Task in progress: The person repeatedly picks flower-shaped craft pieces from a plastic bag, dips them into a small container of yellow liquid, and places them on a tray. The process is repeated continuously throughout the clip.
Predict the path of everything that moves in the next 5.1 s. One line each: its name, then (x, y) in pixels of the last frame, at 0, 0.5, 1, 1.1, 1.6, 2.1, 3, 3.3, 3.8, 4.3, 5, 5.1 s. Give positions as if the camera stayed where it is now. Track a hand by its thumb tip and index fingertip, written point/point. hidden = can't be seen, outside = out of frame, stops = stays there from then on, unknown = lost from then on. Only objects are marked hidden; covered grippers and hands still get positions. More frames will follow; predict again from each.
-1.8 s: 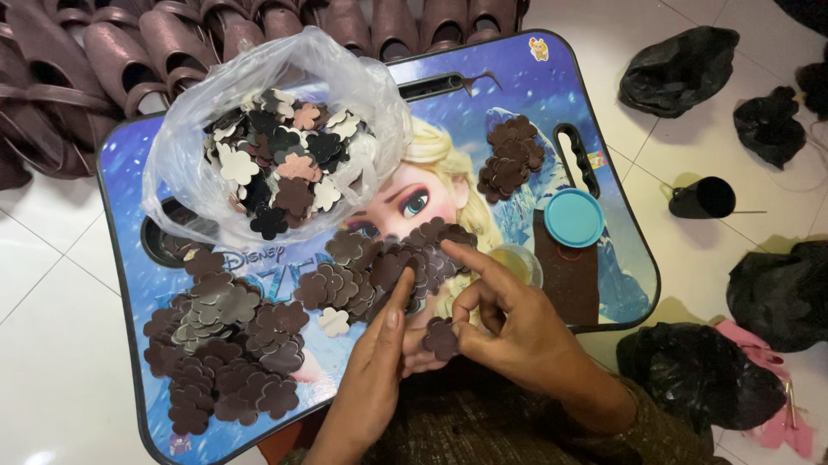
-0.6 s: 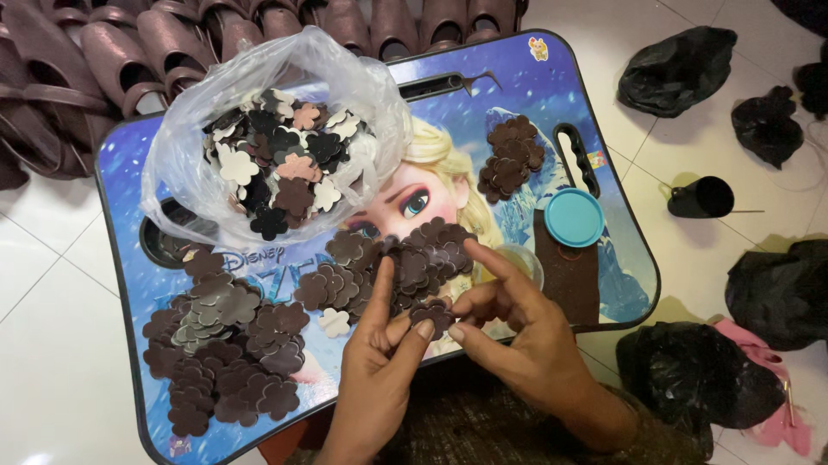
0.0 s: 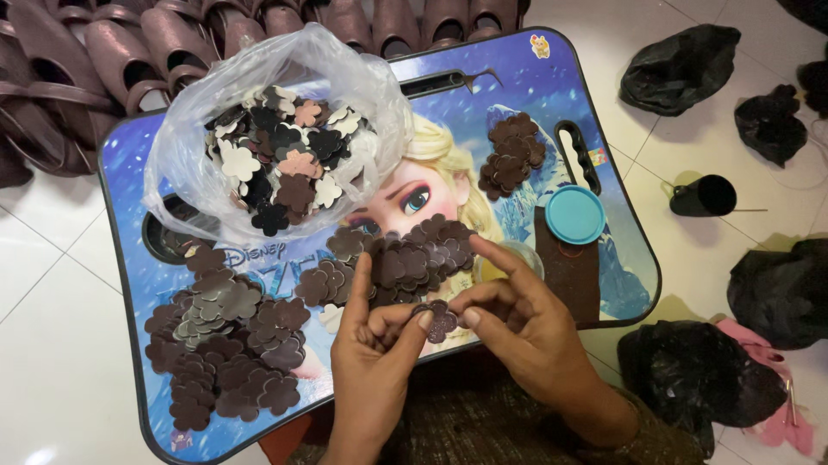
brown flower cutout: (437, 320) (436, 323) (441, 317) (445, 322) (454, 319) (517, 172) hidden hidden hidden hidden hidden hidden
brown flower cutout with white back: (296, 192) (296, 192) (296, 192) (296, 192) (296, 192) (293, 188) (253, 184) (361, 271) (432, 309) (443, 316) (442, 318) (445, 323)
left hand: (425, 319)/(364, 260) (429, 323)/(361, 265) (442, 331)/(368, 262) (446, 334)/(372, 265) (457, 331)/(403, 247) (288, 194)/(277, 173) (242, 182)/(239, 167) (343, 273)/(331, 238) (420, 311)/(401, 268) (429, 330)/(400, 270) (430, 343)/(384, 268) (428, 342)/(383, 269)
right hand: (470, 318)/(478, 242) (454, 332)/(465, 247) (457, 325)/(469, 244) (457, 331)/(470, 244) (471, 321)/(473, 242) (533, 168)/(578, 94) (492, 327)/(506, 274) (498, 341)/(523, 302) (500, 349)/(479, 327) (474, 338)/(450, 317) (474, 335)/(452, 314) (489, 352)/(467, 335)

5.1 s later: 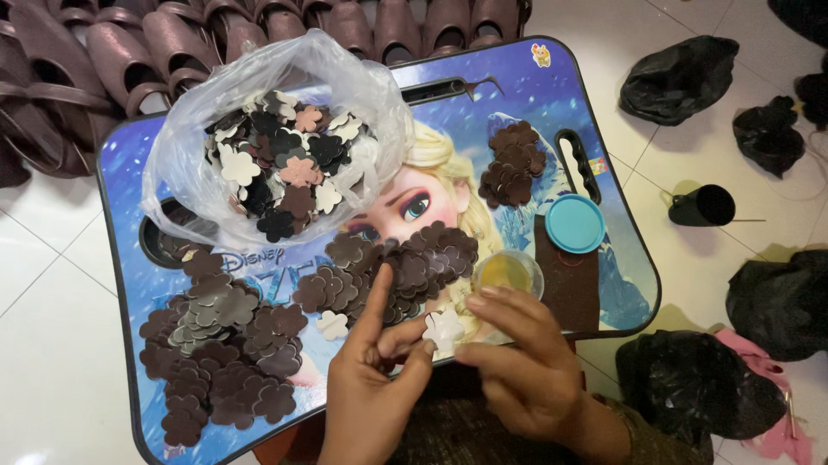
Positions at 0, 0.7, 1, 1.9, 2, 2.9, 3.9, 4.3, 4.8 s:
brown flower cutout with white back: (444, 329) (473, 314) (475, 318) (449, 334) (447, 336) (446, 344) (438, 336) stops
left hand: (427, 349)/(382, 275) (354, 292)/(345, 269) (381, 279)/(355, 274) (411, 323)/(420, 289) (400, 318)/(416, 285) (400, 321)/(414, 285) (429, 339)/(388, 276) (431, 339)/(382, 278) (433, 350)/(372, 286)
right hand: (488, 360)/(466, 342) (491, 328)/(521, 259) (496, 326)/(526, 254) (473, 324)/(487, 241) (470, 327)/(485, 243) (460, 331)/(479, 244) (482, 324)/(513, 242) (459, 340)/(479, 258) (475, 323)/(487, 249)

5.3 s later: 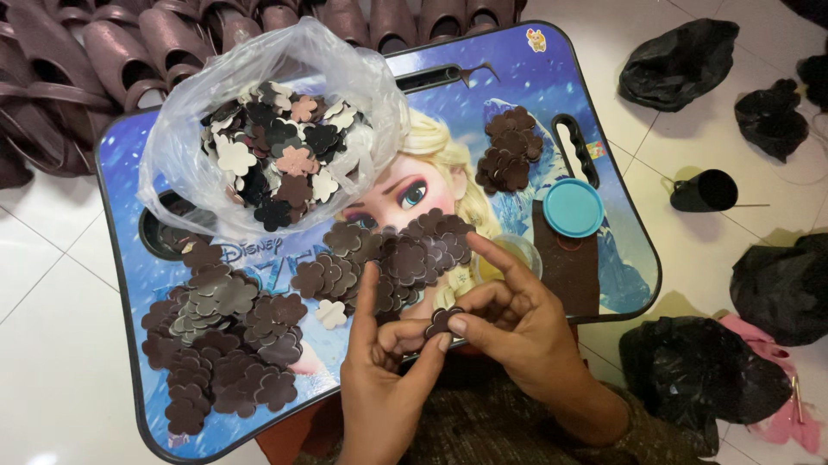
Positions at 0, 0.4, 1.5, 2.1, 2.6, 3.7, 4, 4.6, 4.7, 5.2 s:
brown flower cutout with white back: (445, 323) (447, 318) (524, 180) hidden hidden hidden hidden hidden hidden hidden
brown flower cutout with white back: (294, 191) (294, 191) (294, 191) (294, 191) (294, 191) (391, 295) (405, 299) (431, 309) (438, 313) (442, 319)
small clear cup of yellow glue: (506, 265) (506, 265) (506, 265) (506, 265) (502, 239) stops
left hand: (441, 341)/(366, 272) (441, 331)/(367, 269) (402, 321)/(389, 289) (407, 314)/(401, 291) (271, 215)/(260, 202) (390, 302)/(368, 270) (396, 307)/(384, 276) (411, 314)/(385, 269) (417, 319)/(391, 271) (419, 325)/(390, 271)
right hand: (458, 326)/(473, 241) (461, 322)/(478, 238) (544, 185)/(586, 114) (523, 298)/(581, 201) (496, 277)/(563, 181) (493, 310)/(517, 256) (488, 317)/(514, 265) (498, 352)/(487, 324) (481, 350)/(465, 326) (469, 344)/(447, 320)

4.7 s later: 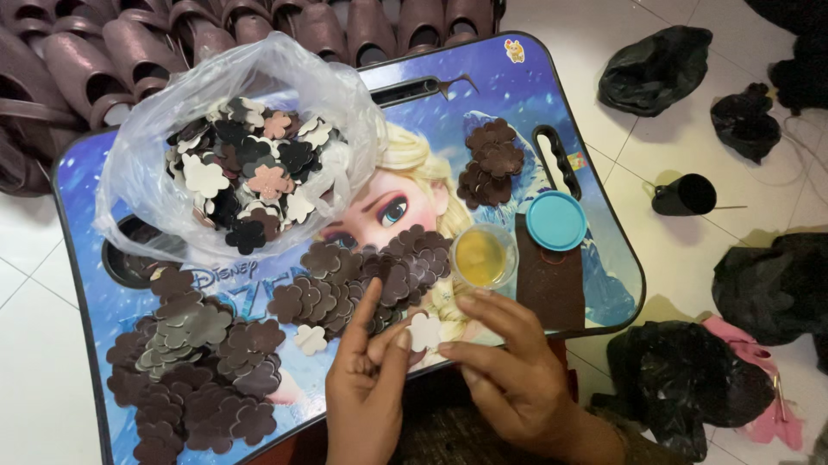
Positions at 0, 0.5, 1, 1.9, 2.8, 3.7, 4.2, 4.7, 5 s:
brown flower cutout with white back: (424, 331) (429, 337) (429, 342) (454, 340) (426, 356) (423, 365) (419, 359) (417, 348) (422, 320)
left hand: (403, 338)/(375, 288) (405, 345)/(374, 289) (404, 345)/(372, 291) (395, 280)/(368, 258) (376, 339)/(396, 307) (375, 345)/(386, 305) (416, 366)/(377, 300) (412, 355)/(366, 292) (422, 335)/(354, 270)
right hand: (469, 370)/(451, 347) (456, 363)/(432, 341) (493, 352)/(484, 336) (472, 350)/(489, 301) (454, 355)/(452, 278) (441, 361)/(445, 283) (436, 364)/(443, 283) (437, 364)/(444, 284) (442, 333)/(452, 259)

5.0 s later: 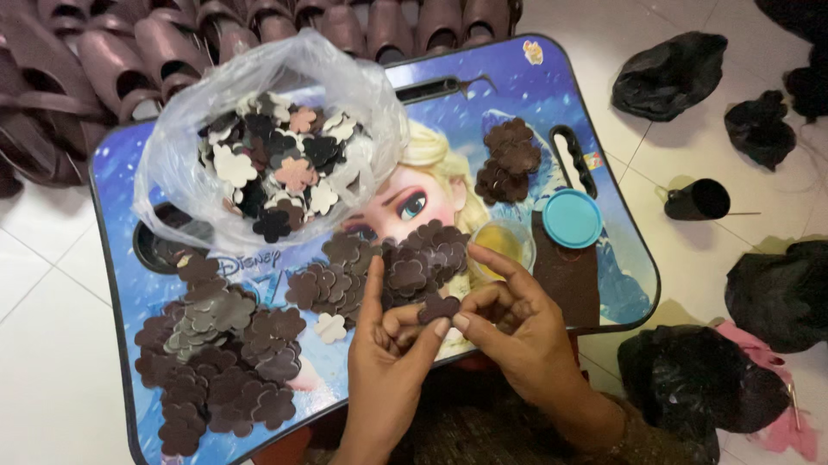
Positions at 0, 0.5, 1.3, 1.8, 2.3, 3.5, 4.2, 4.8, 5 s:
brown flower cutout with white back: (440, 311) (446, 284) (461, 260) (508, 179) hidden hidden hidden hidden hidden
brown flower cutout with white back: hidden hidden hidden hidden (249, 172) (402, 286) (422, 294) (446, 313) (446, 313)
left hand: (441, 325)/(374, 262) (427, 294)/(369, 239) (427, 281)/(392, 227) (291, 218)/(256, 194) (262, 169)/(247, 162) (396, 289)/(401, 267) (405, 301)/(381, 254) (423, 319)/(394, 266) (422, 319)/(390, 267)
right hand: (460, 324)/(470, 252) (464, 284)/(477, 218) (485, 264)/(496, 193) (523, 178)/(567, 109) (521, 177)/(562, 111) (469, 309)/(489, 253) (491, 335)/(517, 287) (475, 337)/(452, 312) (471, 336)/(449, 313)

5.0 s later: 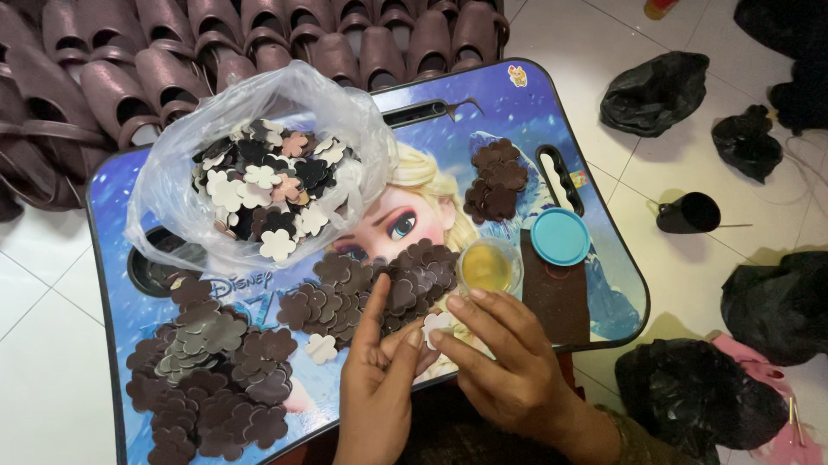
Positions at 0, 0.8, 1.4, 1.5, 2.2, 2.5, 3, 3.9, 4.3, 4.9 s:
brown flower cutout with white back: (437, 329) (449, 349) (456, 318) (455, 319) (450, 320) (447, 318) (443, 329) (440, 360) (437, 363) (433, 347)
left hand: (413, 336)/(382, 285) (428, 344)/(404, 288) (393, 299)/(369, 278) (396, 297)/(375, 275) (405, 301)/(396, 289) (374, 300)/(369, 277) (389, 319)/(395, 289) (389, 329)/(408, 299) (408, 336)/(401, 296) (428, 349)/(385, 284)
right hand: (461, 353)/(437, 330) (470, 348)/(480, 316) (479, 330)/(495, 276) (480, 330)/(497, 274) (475, 328)/(492, 263) (471, 325)/(482, 261) (464, 334)/(473, 262) (458, 351)/(438, 265) (456, 356)/(438, 265) (461, 353)/(466, 267)

